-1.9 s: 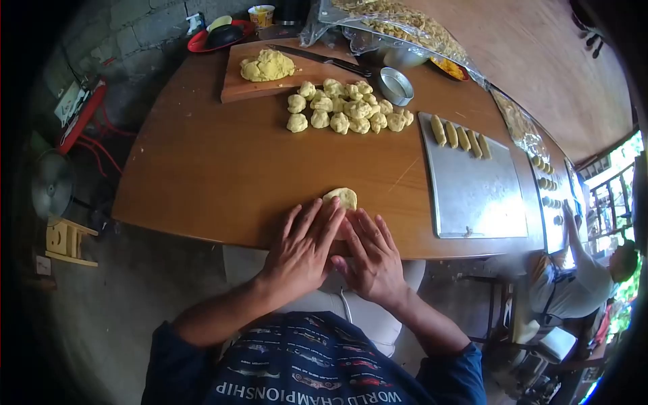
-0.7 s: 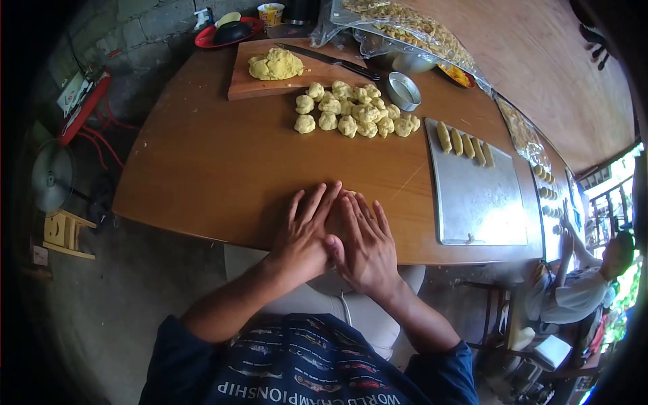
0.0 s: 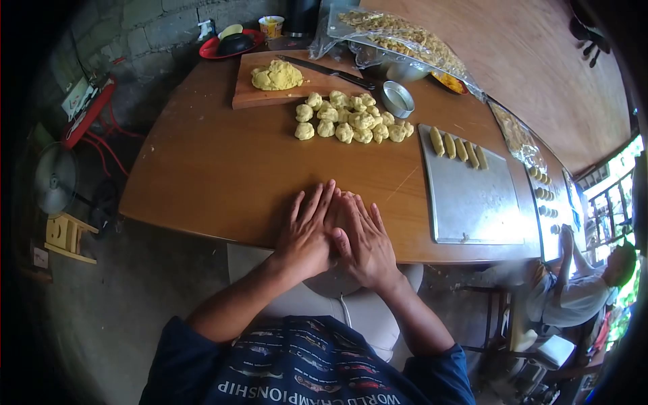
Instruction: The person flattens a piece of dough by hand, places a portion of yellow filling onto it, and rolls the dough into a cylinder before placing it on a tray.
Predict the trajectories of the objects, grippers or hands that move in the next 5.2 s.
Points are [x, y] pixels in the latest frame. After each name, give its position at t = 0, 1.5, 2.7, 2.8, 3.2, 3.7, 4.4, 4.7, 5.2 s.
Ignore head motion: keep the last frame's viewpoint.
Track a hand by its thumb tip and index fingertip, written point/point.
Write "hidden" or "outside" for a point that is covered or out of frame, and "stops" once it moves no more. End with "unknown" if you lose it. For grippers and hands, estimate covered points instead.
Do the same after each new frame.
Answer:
flattened pale dough piece: hidden hidden [343, 207] [345, 206] [345, 213] [350, 199] stops
left hand: [338, 244]/[341, 195] [339, 240]/[341, 192] [333, 263]/[334, 211] [335, 264]/[336, 211] unknown
right hand: [335, 233]/[350, 196] [329, 235]/[348, 196] [330, 259]/[348, 216] [330, 258]/[350, 217] [342, 255]/[368, 216] [329, 246]/[351, 206] [330, 240]/[351, 198] [330, 233]/[351, 196] [332, 232]/[354, 192]

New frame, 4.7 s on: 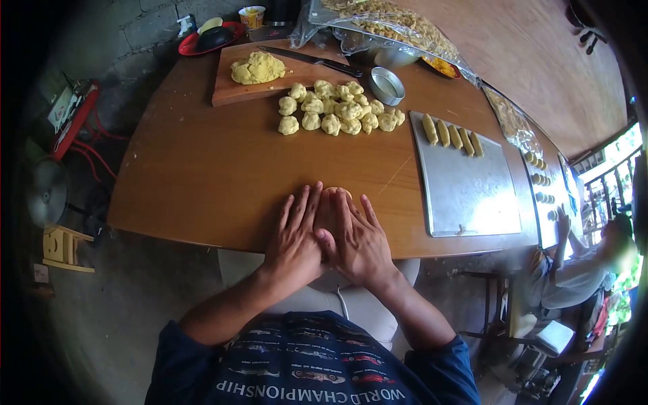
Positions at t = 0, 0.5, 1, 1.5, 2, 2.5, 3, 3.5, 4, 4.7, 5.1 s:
flattened pale dough piece: [338, 191] [337, 194] [337, 198] [333, 208] [332, 203] [335, 204] [336, 203] [337, 202] [337, 201] [332, 207] [330, 214]
left hand: [331, 246]/[327, 194] [331, 240]/[329, 189] [321, 246]/[326, 200] [322, 260]/[322, 212] [324, 261]/[326, 212] [326, 258]/[324, 204] [332, 249]/[329, 190] [331, 245]/[327, 188] [322, 251]/[325, 205] [316, 271]/[326, 224] [319, 262]/[313, 201]
right hand: [319, 234]/[339, 193] [322, 233]/[343, 189] [317, 251]/[339, 206] [321, 264]/[342, 217] [320, 262]/[333, 219] [334, 246]/[340, 210] [322, 232]/[342, 191] [323, 228]/[340, 190] [320, 258]/[338, 214] [328, 264]/[338, 223] [330, 262]/[344, 220]

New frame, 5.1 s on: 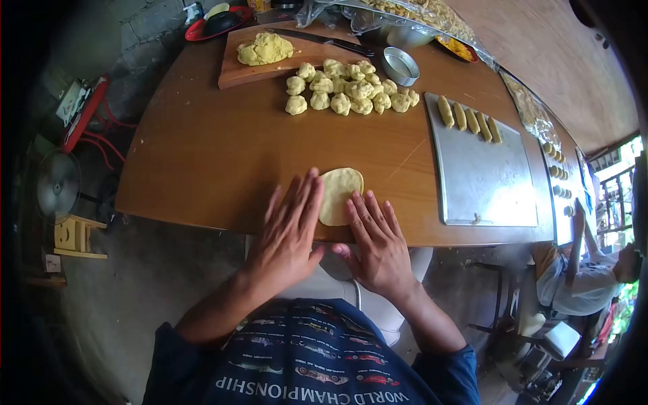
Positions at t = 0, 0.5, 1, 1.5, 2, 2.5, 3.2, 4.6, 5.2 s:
left hand: [325, 247]/[318, 183] [318, 241]/[302, 170] [328, 172]/[324, 130] unknown
right hand: [335, 247]/[352, 203] [365, 204]/[375, 170] [345, 185]/[379, 135] [343, 168]/[373, 124] [342, 175]/[367, 127] [337, 190]/[357, 133] [338, 190]/[357, 135] [353, 122]/[355, 110] [272, 42]/[263, 40]

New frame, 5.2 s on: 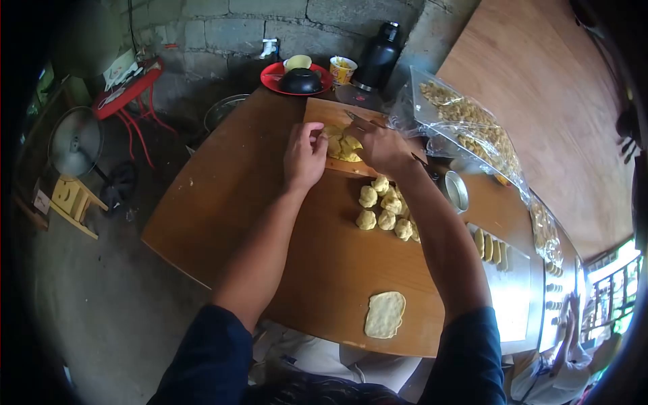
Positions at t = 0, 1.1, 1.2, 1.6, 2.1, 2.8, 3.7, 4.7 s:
small portion of yellow filling: hidden [396, 301] [396, 302] [396, 298] [392, 298] [387, 298] [383, 301] hidden
left hand: [324, 136]/[319, 125] [379, 315]/[380, 292] [380, 315]/[382, 293] [388, 306]/[391, 287] [387, 303]/[382, 293] [387, 303]/[383, 292] [380, 301]/[379, 293] [379, 304]/[375, 296]
right hand: [358, 140]/[350, 133] [389, 315]/[392, 296] [391, 314]/[393, 296] [394, 309]/[397, 293] [400, 307]/[397, 293] [399, 306]/[398, 297] [396, 307]/[396, 298] [393, 308]/[391, 300]

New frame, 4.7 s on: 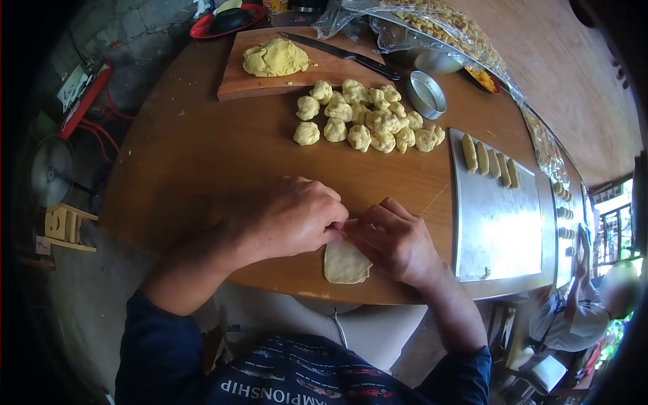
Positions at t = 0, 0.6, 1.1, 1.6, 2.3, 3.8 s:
left hand: [335, 238]/[328, 228] [349, 223]/[337, 214] [346, 184]/[329, 183] [343, 184]/[327, 183] [350, 205]/[345, 199] [341, 233]/[344, 225]
right hand: [356, 242]/[350, 230] [360, 210]/[352, 200] [290, 55]/[288, 38] [289, 49]/[295, 43] [373, 233]/[372, 225] [367, 240]/[365, 231]

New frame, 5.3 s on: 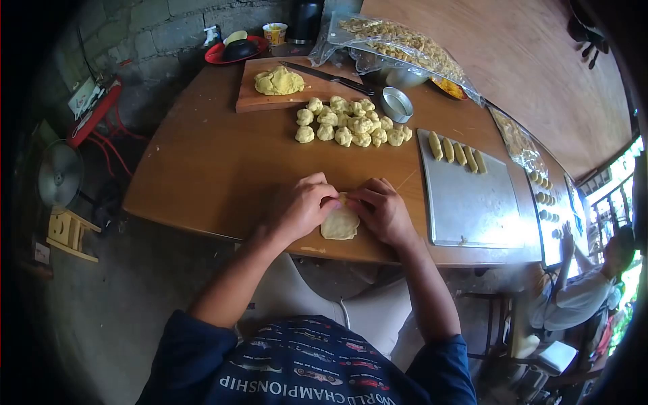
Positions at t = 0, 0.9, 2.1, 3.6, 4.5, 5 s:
left hand: [335, 204]/[334, 194] [331, 203]/[331, 198] [326, 193]/[331, 187] [334, 203]/[333, 197] [331, 206]/[331, 203] [339, 208]/[339, 201]
right hand: [352, 205]/[351, 197] [355, 206]/[353, 198] [361, 193]/[358, 187] [352, 206]/[350, 199] [357, 213]/[352, 204] [357, 211]/[355, 202]

